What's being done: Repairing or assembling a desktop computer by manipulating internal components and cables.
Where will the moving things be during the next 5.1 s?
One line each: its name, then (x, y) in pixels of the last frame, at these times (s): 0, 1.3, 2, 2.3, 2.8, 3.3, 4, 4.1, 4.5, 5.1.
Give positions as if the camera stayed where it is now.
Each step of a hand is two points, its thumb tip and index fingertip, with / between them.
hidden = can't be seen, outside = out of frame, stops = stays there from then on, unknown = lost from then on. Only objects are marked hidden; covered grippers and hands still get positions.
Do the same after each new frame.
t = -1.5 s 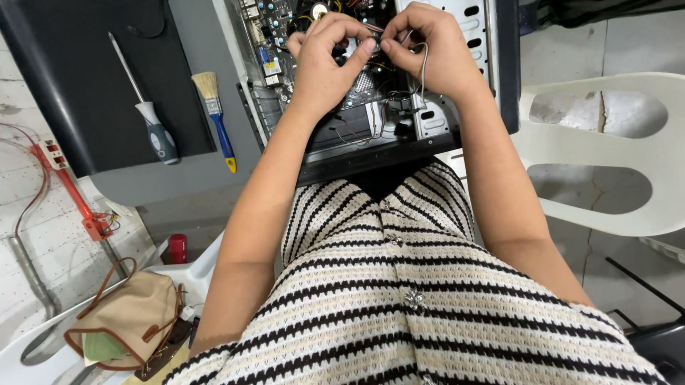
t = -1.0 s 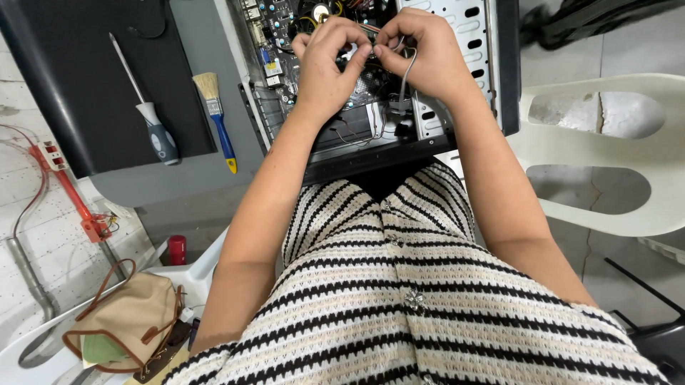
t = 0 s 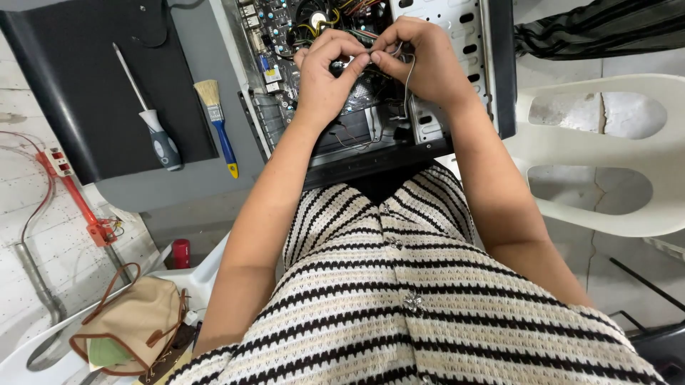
left hand: (370, 57)/(365, 58) (313, 56)/(311, 47) (315, 58)/(311, 46) (315, 58)/(311, 46) (316, 61)/(311, 48) (315, 60)/(311, 49) (315, 59)/(311, 50) (315, 58)/(311, 49) (315, 58)/(313, 50) (318, 67)/(315, 56)
right hand: (370, 56)/(374, 53) (348, 83)/(348, 89) (356, 76)/(355, 82) (356, 76)/(355, 82) (357, 76)/(357, 82) (359, 78)/(357, 83) (357, 85)/(357, 91) (357, 88)/(358, 93) (352, 87)/(352, 92) (355, 86)/(353, 88)

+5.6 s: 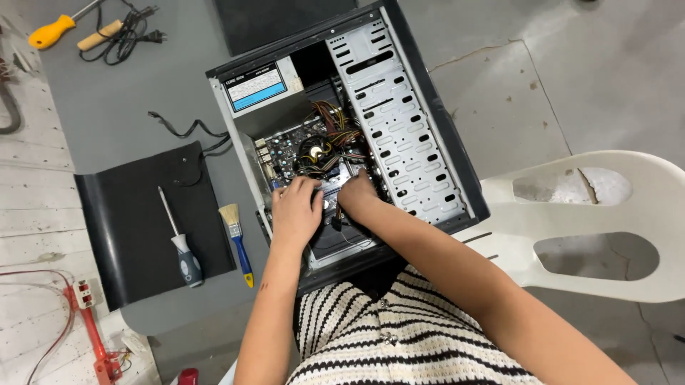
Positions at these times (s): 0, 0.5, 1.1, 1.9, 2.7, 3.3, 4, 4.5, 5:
multicoloured power cable with black connector: (338, 214) (338, 214) (338, 214) (338, 214) (338, 214) (349, 181) (359, 178) stops
left hand: (322, 194)/(320, 186) (320, 192)/(318, 184) (322, 192)/(319, 185) (322, 191)/(320, 185) (324, 196)/(322, 187) (343, 206)/(333, 204) (359, 230)/(359, 227) (349, 229)/(351, 225) (330, 214)/(334, 215)
right hand: (351, 195)/(350, 198) (350, 190)/(349, 193) (361, 186)/(359, 191) (359, 191)/(357, 193) (355, 196)/(350, 199) (369, 181)/(358, 165) (387, 179)/(380, 164) stops

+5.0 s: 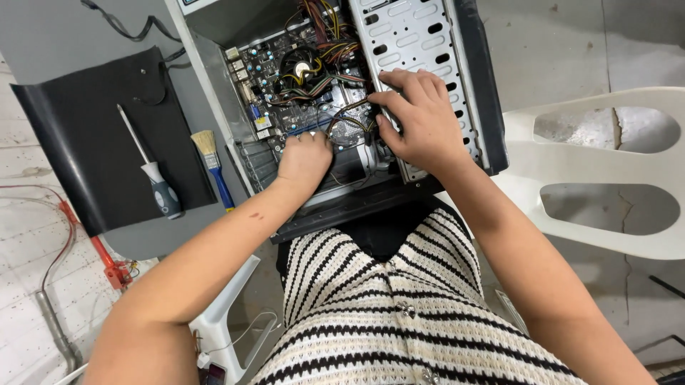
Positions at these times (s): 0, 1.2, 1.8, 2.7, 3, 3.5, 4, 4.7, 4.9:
thin front-panel wires: (337, 174) hidden (347, 158) (346, 127) (346, 128) (356, 150) (360, 159) (357, 164) (357, 164)
left hand: (315, 151)/(319, 152) (339, 171)/(334, 171) (354, 150)/(352, 149) (345, 107)/(347, 110) (344, 109)/(346, 110) (359, 138)/(349, 137) (351, 140)/(353, 144) (348, 142)/(350, 137) (346, 142)/(348, 142)
right hand: (380, 116)/(372, 95) (381, 116)/(376, 96) (376, 114)/(372, 95) (362, 142)/(359, 140) (358, 142)/(361, 138) (360, 146)/(366, 139) (380, 140)/(373, 127) stops

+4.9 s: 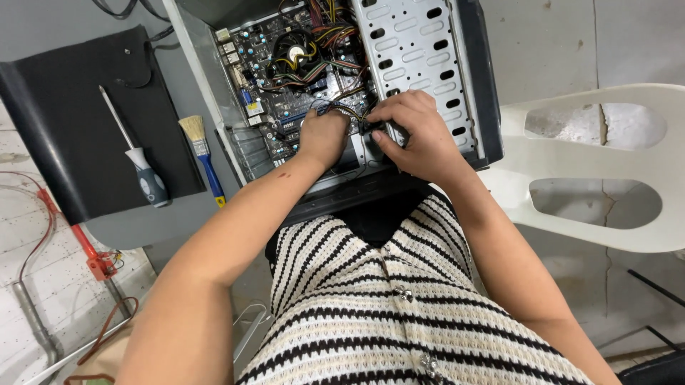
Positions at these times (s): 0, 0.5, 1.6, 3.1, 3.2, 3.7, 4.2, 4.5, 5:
thin front-panel wires: (351, 155) (344, 161) (362, 151) (339, 161) stops
multicoloured power cable with black connector: (345, 108) (345, 108) (352, 110) (348, 109) (349, 109) (349, 110) (359, 110) (348, 110) (350, 109)
left hand: (340, 132)/(342, 133) (348, 144)/(345, 128) (346, 135)/(353, 135) (343, 132)/(342, 132) (342, 131)/(341, 133) (341, 126)/(335, 130) (356, 120)/(354, 114) (337, 147)/(328, 144) (344, 127)/(345, 130)

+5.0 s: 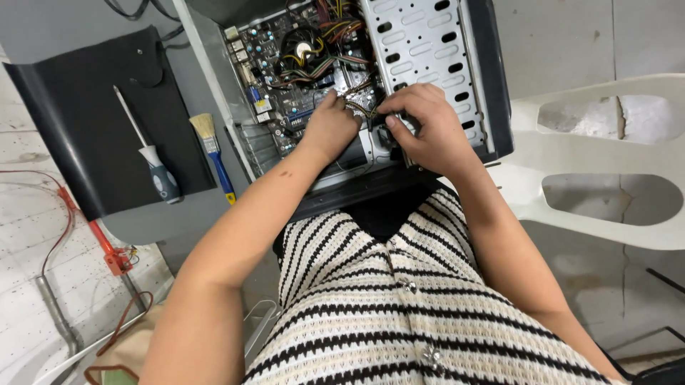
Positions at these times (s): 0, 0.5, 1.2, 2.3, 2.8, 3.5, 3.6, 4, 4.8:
thin front-panel wires: (349, 156) (362, 149) (345, 148) (345, 156) stops
left hand: (353, 125)/(353, 128) (351, 126)/(352, 126) (347, 120)/(347, 119) (346, 121)/(350, 126) (342, 126)/(344, 125) (333, 120)/(341, 122) stops

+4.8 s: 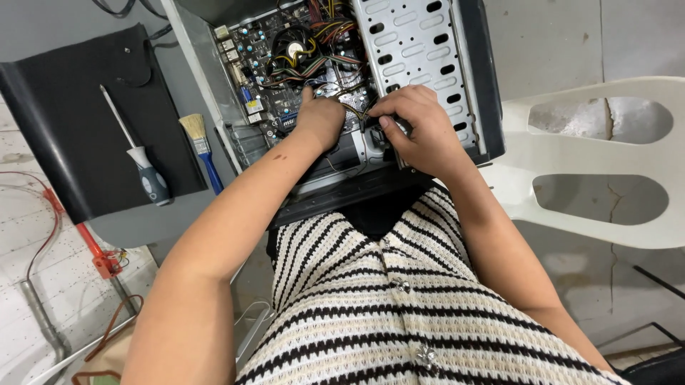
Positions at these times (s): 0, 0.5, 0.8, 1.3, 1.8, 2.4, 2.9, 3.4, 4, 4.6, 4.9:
thin front-panel wires: (338, 158) (339, 158) (358, 151) (358, 156) (339, 156) (335, 160) (337, 156) (356, 136) (351, 139) (355, 149) (356, 150)
left hand: (327, 121)/(332, 122) (330, 123)/(333, 123) (343, 119)/(346, 123) (347, 122)/(349, 126) (346, 135)/(348, 123) (309, 123)/(309, 126) (322, 128)/(325, 129) (345, 138)/(355, 133) (347, 129)/(342, 129) (347, 125)/(345, 123) (346, 121)/(346, 121)
right hand: (381, 116)/(373, 113) (382, 116)/(374, 113) (384, 115)/(374, 112) (383, 114)/(373, 111) (383, 115)/(374, 112) (385, 111)/(374, 108) (386, 111)/(376, 107) (370, 130)/(370, 117) (371, 121)/(370, 116) stops

